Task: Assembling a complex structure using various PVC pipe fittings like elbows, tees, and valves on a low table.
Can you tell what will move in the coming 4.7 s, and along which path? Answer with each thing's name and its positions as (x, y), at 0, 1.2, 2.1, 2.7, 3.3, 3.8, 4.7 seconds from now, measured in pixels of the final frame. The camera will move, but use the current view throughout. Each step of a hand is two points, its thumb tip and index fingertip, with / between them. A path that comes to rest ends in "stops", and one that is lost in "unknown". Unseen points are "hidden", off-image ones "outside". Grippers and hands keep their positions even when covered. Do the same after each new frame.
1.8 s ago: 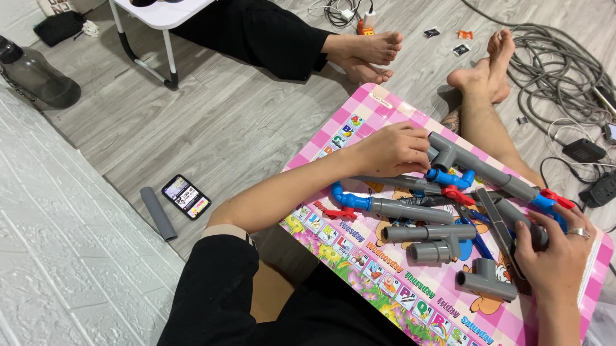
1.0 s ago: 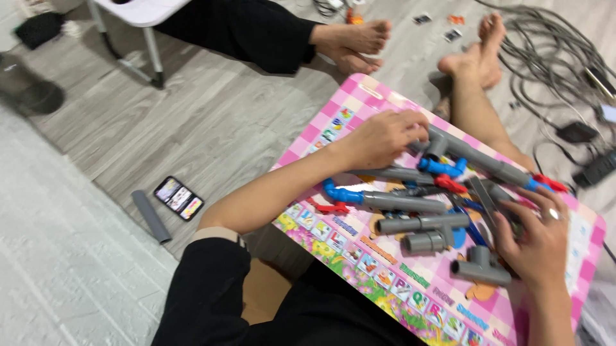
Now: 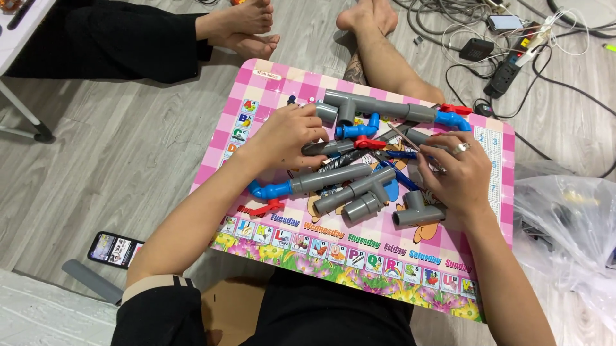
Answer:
straight gray PVC pipe with socket end: (310, 149) (312, 139) (297, 122) (317, 137) (310, 135) (318, 150) (318, 160)
reddish-brown sandpaper piece: hidden hidden (447, 189) (447, 189) (456, 201) (391, 147) (382, 168)
flat dark metal bar: (413, 145) (412, 154) (419, 158) (428, 167) stops
left hand: (328, 158)/(317, 143) (328, 145)/(340, 129) (320, 115)/(314, 94) (328, 138)/(331, 118) (331, 134)/(328, 114) (348, 158)/(352, 127) (350, 171)/(351, 144)
right hand: (420, 148)/(420, 148) (414, 160)/(417, 155) (456, 148)/(451, 139) (491, 152)/(494, 149) (471, 209)/(477, 207) (399, 159)/(388, 155) (365, 194)/(381, 169)

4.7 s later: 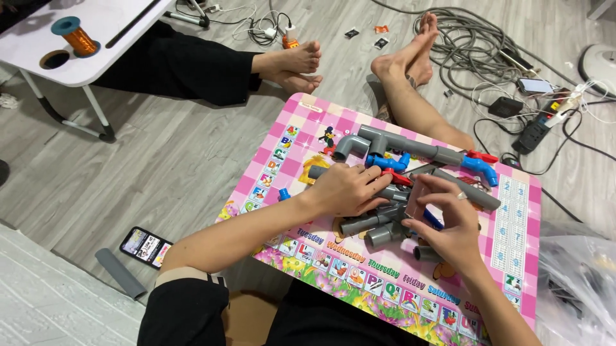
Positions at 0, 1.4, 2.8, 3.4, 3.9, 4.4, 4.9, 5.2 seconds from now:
reddish-brown sandpaper piece: (416, 200) (415, 204) (416, 211) (411, 213) (413, 205) (406, 214) (408, 213) (402, 213)
right hand: (399, 220)/(417, 199) (402, 216)/(414, 191) (404, 221)/(416, 196) (401, 223)/(413, 197) (398, 228)/(408, 201) (392, 233)/(400, 207) (397, 231)/(407, 204) (390, 230)/(397, 207)

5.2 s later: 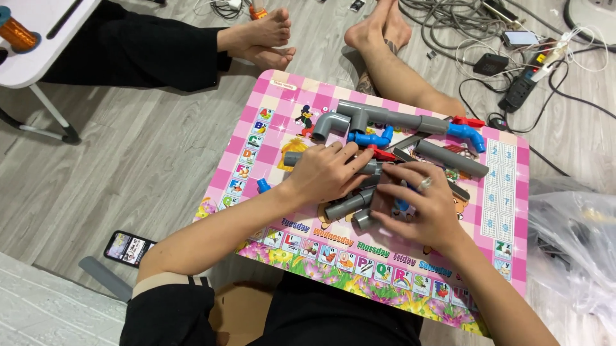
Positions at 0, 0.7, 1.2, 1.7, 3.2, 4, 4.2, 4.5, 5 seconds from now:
reddish-brown sandpaper piece: (383, 192) (397, 179) (395, 176) (397, 179) (418, 172) (397, 181) (393, 188) (391, 188) (394, 184)
right hand: (371, 211)/(376, 187) (384, 193)/(394, 170) (380, 191)/(392, 168) (382, 192)/(395, 165) (403, 181)/(421, 162) (381, 191)/(400, 170) (381, 197)/(398, 175) (379, 199)/(392, 180) (385, 195)/(396, 176)

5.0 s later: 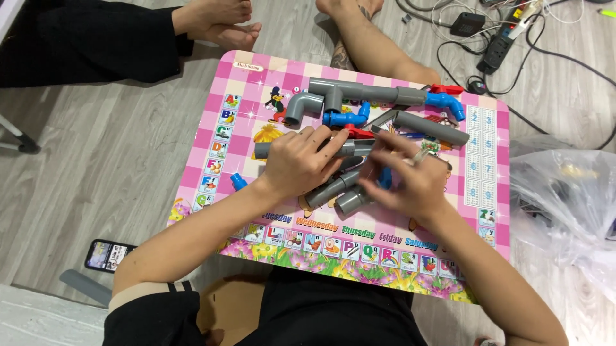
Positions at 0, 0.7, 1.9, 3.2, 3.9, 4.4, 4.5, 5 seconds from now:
reddish-brown sandpaper piece: (371, 163) (373, 157) (372, 159) (373, 165) (378, 157) (371, 168) (379, 151) (377, 157)
right hand: (362, 176)/(372, 155) (361, 169)/(373, 145) (360, 169)/(372, 146) (359, 184)/(366, 156) (364, 173)/(375, 144) (359, 186)/(364, 163) (366, 168)/(376, 142) (364, 175)/(371, 150)

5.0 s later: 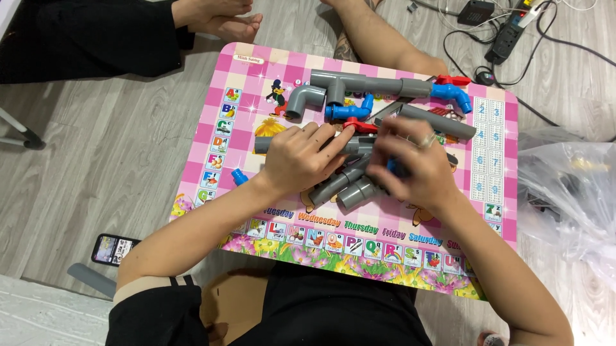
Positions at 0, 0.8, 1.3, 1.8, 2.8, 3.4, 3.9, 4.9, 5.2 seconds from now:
straight gray PVC pipe with socket end: (315, 145) (323, 136) (308, 139) (311, 140) (315, 147) (314, 149) (318, 149) (331, 137) (330, 137)
reddish-brown sandpaper piece: (379, 150) (386, 161) (365, 160) (368, 160) (366, 160) (365, 155) (367, 163) (374, 142) (375, 142)
left hand: (346, 148)/(350, 127) (345, 144)/(349, 115) (331, 150)/(343, 123) (336, 154)/(346, 125) (341, 157)/(353, 137) (341, 159)/(353, 142) (343, 157)/(355, 135) (354, 132)/(359, 114) (354, 134)/(359, 116)
right hand: (366, 169)/(373, 143) (374, 171)/(389, 140) (359, 176)/(368, 157) (361, 180)/(364, 156) (355, 174)/(371, 151) (350, 175)/(367, 144) (355, 182)/(369, 158) (359, 156)/(377, 133) (360, 158)/(375, 131)

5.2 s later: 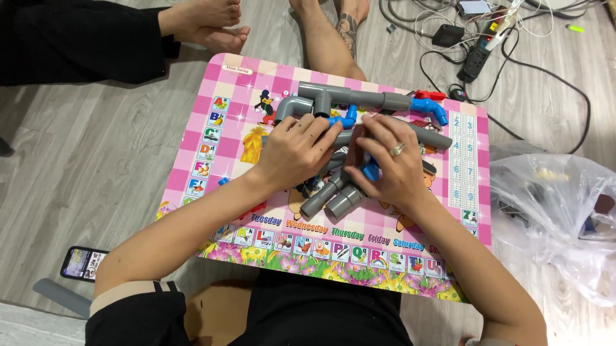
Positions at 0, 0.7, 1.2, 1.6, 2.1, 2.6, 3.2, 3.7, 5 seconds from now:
straight gray PVC pipe with socket end: (313, 141) (316, 141) (328, 137) (336, 136) (339, 134) stops
reddish-brown sandpaper piece: (355, 147) (355, 155) (386, 148) (369, 155) (369, 147) (366, 149) (367, 145) (367, 144) (366, 153)
right hand: (341, 162)/(355, 137) (344, 171)/(356, 144) (375, 169)/(386, 137) (359, 170)/(370, 144) (359, 157)/(373, 135) (353, 160)/(372, 131) (352, 155)/(373, 125) (354, 151)/(373, 124) (353, 163)/(369, 131)

